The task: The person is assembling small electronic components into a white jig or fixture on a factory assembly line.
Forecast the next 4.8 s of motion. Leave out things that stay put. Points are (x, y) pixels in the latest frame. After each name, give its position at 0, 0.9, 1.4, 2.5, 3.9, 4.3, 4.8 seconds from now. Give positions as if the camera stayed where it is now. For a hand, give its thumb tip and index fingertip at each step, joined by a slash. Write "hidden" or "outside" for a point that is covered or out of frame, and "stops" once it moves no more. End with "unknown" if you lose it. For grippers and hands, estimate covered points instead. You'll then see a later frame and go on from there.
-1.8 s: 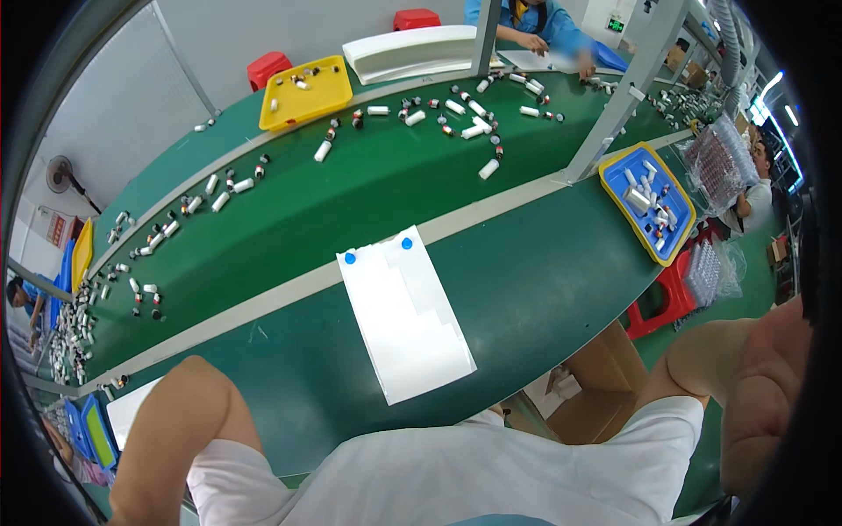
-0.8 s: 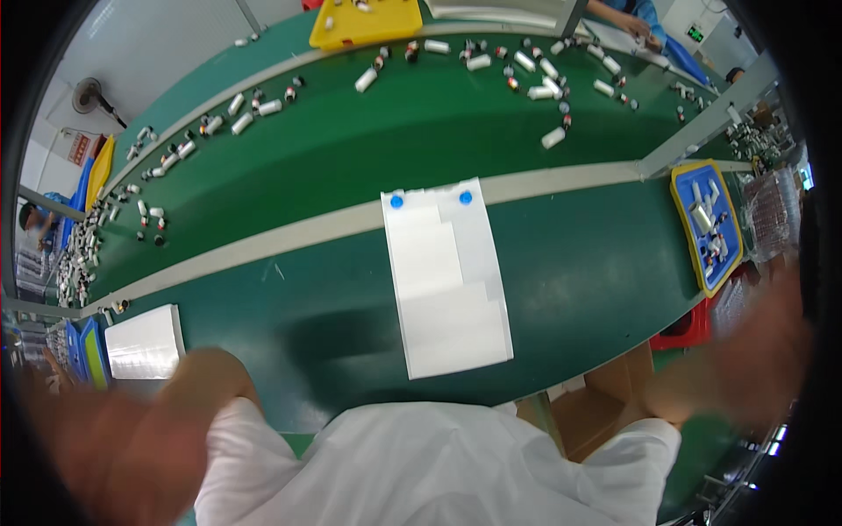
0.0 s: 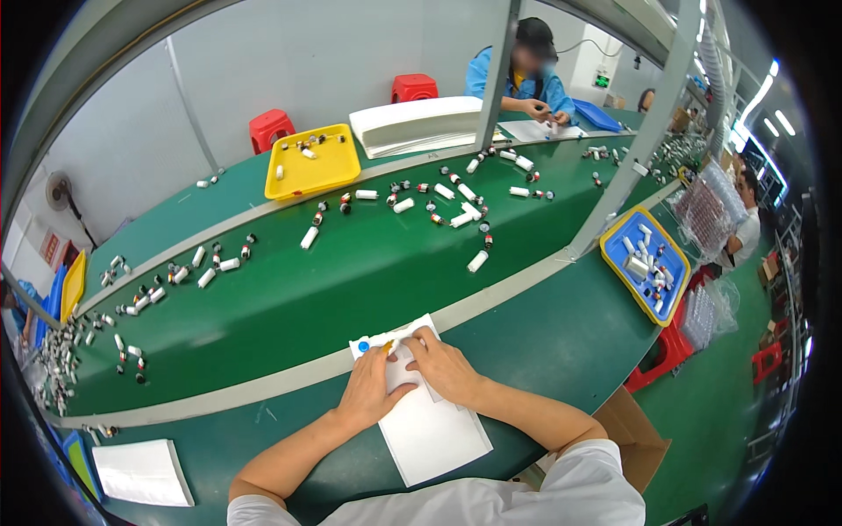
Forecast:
white cylindrical wired component: (479, 258) (439, 281) (444, 318) (410, 283) (327, 269) stops
white cylindrical wired component: (460, 220) (460, 220) (460, 220) (460, 220) (447, 314) (434, 310) (410, 267)
small white adhesive pad: hidden (445, 235) (433, 266) (425, 320) hidden hidden hidden
left hand: (415, 389)/(398, 348) (405, 320)/(403, 287) (411, 329)/(404, 306) (430, 328)/(431, 304) (424, 314)/(425, 296) (430, 313)/(437, 304) (425, 302)/(428, 288)
right hand: (413, 365)/(418, 359) (444, 288)/(445, 249) (432, 330)/(438, 273) (433, 322)/(435, 323) (444, 320)/(435, 309) (454, 313)/(446, 299) (448, 336)/(446, 332)

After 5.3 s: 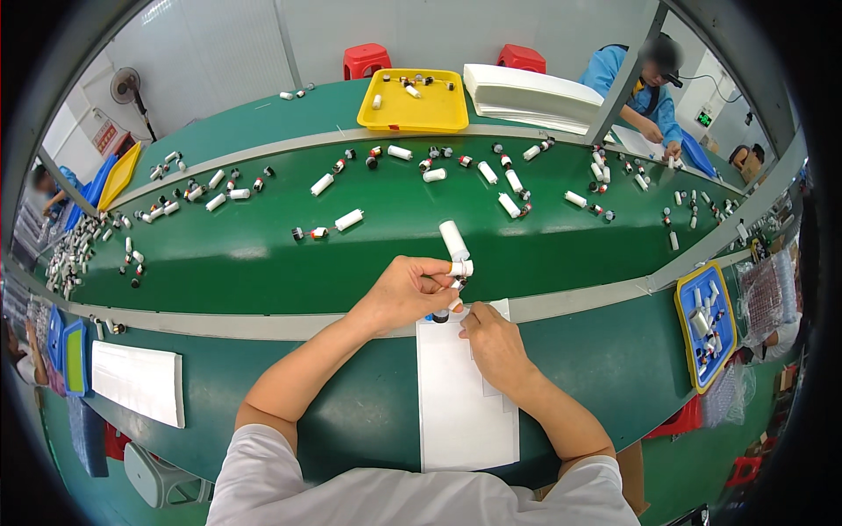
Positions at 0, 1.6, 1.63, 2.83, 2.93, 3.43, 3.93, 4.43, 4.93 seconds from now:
white cylindrical wired component: (455, 245) (409, 229) stops
white cylindrical wired component: (508, 205) (517, 250) (527, 266) (595, 267) (596, 267) (599, 258) (576, 177) (595, 181) (605, 177)
left hand: (455, 296)/(466, 274) (498, 264)/(515, 231) (505, 269)/(517, 243) (559, 284)/(561, 259) (557, 283)/(559, 260) (574, 266)/(581, 248) (572, 222)/(575, 213) (587, 230)/(588, 216) (599, 227)/(597, 209)
right hand: (467, 334)/(473, 329) (505, 262)/(505, 229) (512, 275)/(514, 235) (587, 276)/(580, 264) (584, 275)/(581, 265) (589, 275)/(593, 262) (549, 298)/(550, 290) (556, 301)/(560, 292) (565, 298)/(568, 292)

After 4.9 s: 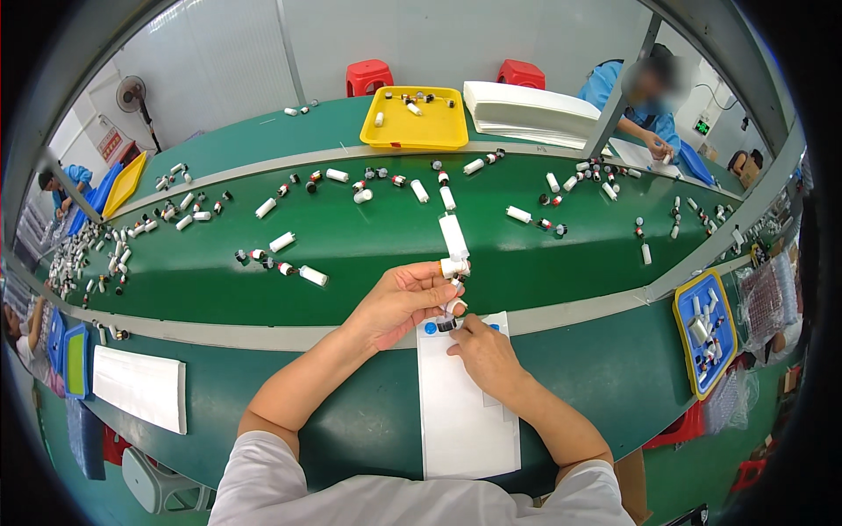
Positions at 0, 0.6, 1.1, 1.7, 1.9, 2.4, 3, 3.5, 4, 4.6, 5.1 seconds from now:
white cylindrical wired component: (454, 241) (470, 241) (492, 285) (382, 212) (362, 217) stops
white cylindrical wired component: (520, 214) (520, 214) (520, 214) (510, 226) (500, 245) (564, 296) (547, 243) (512, 212) (535, 218) (557, 219) (565, 219)
left hand: (452, 289)/(464, 268) (473, 290)/(482, 268) (496, 318)/(506, 293) (415, 247)/(416, 204) (475, 277)/(478, 248) (520, 310)/(525, 281) (514, 270)/(528, 258) (519, 258)/(526, 238) (541, 267)/(545, 246) (558, 268)/(562, 250) (567, 268)/(573, 253)
right hand: (456, 348)/(461, 342) (503, 323)/(507, 322) (503, 305)/(507, 308) (508, 227)/(516, 219) (502, 251)/(496, 252) (552, 307)/(561, 286) (513, 323)/(508, 315) (511, 336)/(511, 330) (535, 359)/(538, 353) (538, 326)/(543, 318) (546, 305)/(547, 304)

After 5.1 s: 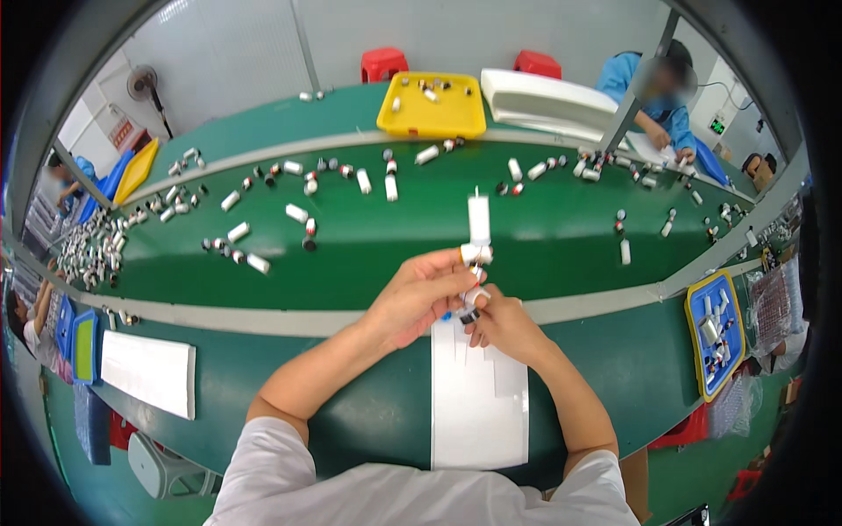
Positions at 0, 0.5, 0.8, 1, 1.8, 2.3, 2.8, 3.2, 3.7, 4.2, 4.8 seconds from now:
white cylindrical wired component: (479, 222) (518, 255) (516, 307) (495, 282) (383, 240) stops
white cylindrical wired component: (514, 170) (514, 170) (514, 170) (514, 170) (508, 280) (517, 314) (522, 303) (539, 279) (521, 240) (533, 245) (559, 254)
left hand: (471, 275)/(486, 258) (494, 308)/(509, 279) (496, 302)/(507, 292) (459, 269)/(466, 248) (513, 323)/(529, 307) (515, 323)/(523, 283) (519, 308)/(527, 289) (528, 314)/(539, 300) (526, 264)/(538, 255) (545, 278)/(555, 266) (566, 304)/(574, 287)
right hand: (475, 310)/(477, 309) (511, 291)/(506, 301) (496, 294)/(503, 295) (503, 235)/(500, 226) (533, 321)/(538, 275) (530, 325)/(534, 286) (538, 317)/(544, 308) (556, 292)/(569, 272) (515, 352)/(518, 349) (516, 360)/(517, 350) (600, 301)/(599, 300)

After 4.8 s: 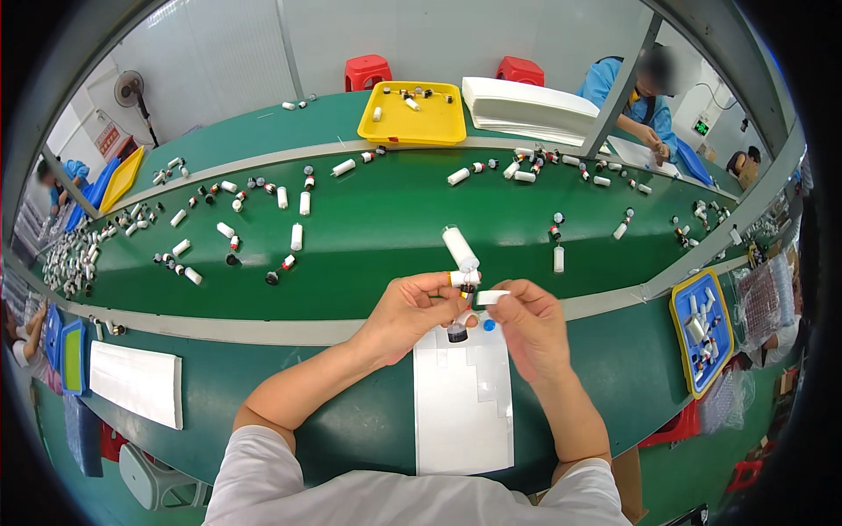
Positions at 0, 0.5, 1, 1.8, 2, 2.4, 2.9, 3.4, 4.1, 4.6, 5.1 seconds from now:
white cylindrical wired component: (460, 251) (476, 317) (353, 245) stops
white cylindrical wired component: (559, 258) (559, 258) (544, 271) (489, 305) (507, 315) (520, 304) (510, 281) (518, 296) (538, 331) (482, 291) (410, 258)
white cylindrical wired component: (620, 230) (620, 230) (620, 230) (620, 230) (620, 230) (620, 230) (620, 230) (620, 230) (620, 230) (620, 230) (579, 320)
left hand: (464, 304)/(476, 286) (475, 319)/(487, 308) (445, 269)/(452, 227) (474, 303)/(484, 277) (475, 305)/(483, 284) (493, 318)/(504, 310) (505, 334)/(517, 312) (521, 344)/(530, 324) (545, 366)/(547, 358) (483, 296)/(485, 269) (535, 330)/(542, 311)
right hand: (501, 301)/(502, 300) (485, 314)/(491, 308) (536, 273)/(543, 263) (501, 305)/(495, 294) (499, 311)/(493, 298) (524, 305)/(525, 289) (506, 376)/(508, 370) (538, 395)/(545, 390) (552, 360)/(553, 367) (578, 251)/(594, 232) (563, 321)/(569, 301)

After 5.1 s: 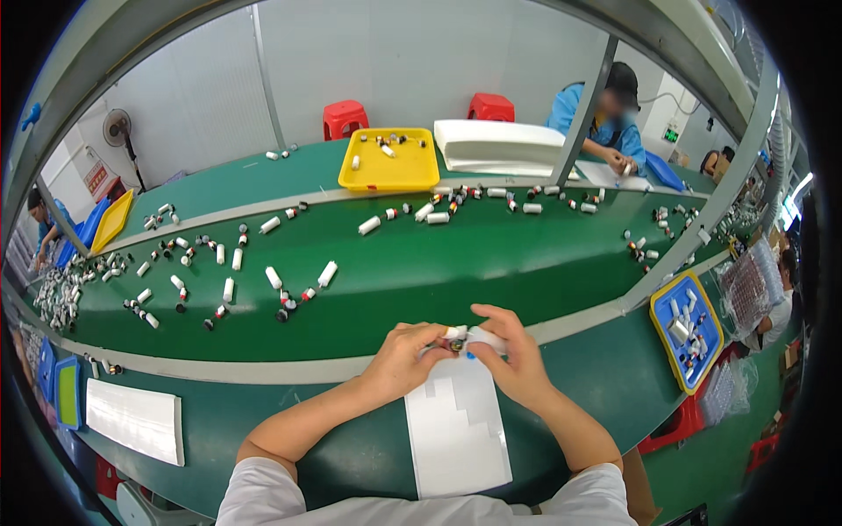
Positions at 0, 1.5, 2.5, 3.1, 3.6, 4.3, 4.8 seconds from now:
white cylindrical wired component: (483, 339) (493, 320) (535, 369) (426, 271) (404, 269) stops
left hand: (446, 352)/(451, 331) (492, 355)/(505, 345) (524, 406)/(538, 391) (474, 329)/(482, 287) (516, 418)/(519, 382) (524, 437)/(520, 401) unknown
right hand: (477, 341)/(482, 319) (510, 426)/(511, 416) (539, 397)/(535, 402) (533, 393)/(545, 384) (528, 397)/(538, 384) (524, 402)/(537, 386) (528, 395)/(542, 381)

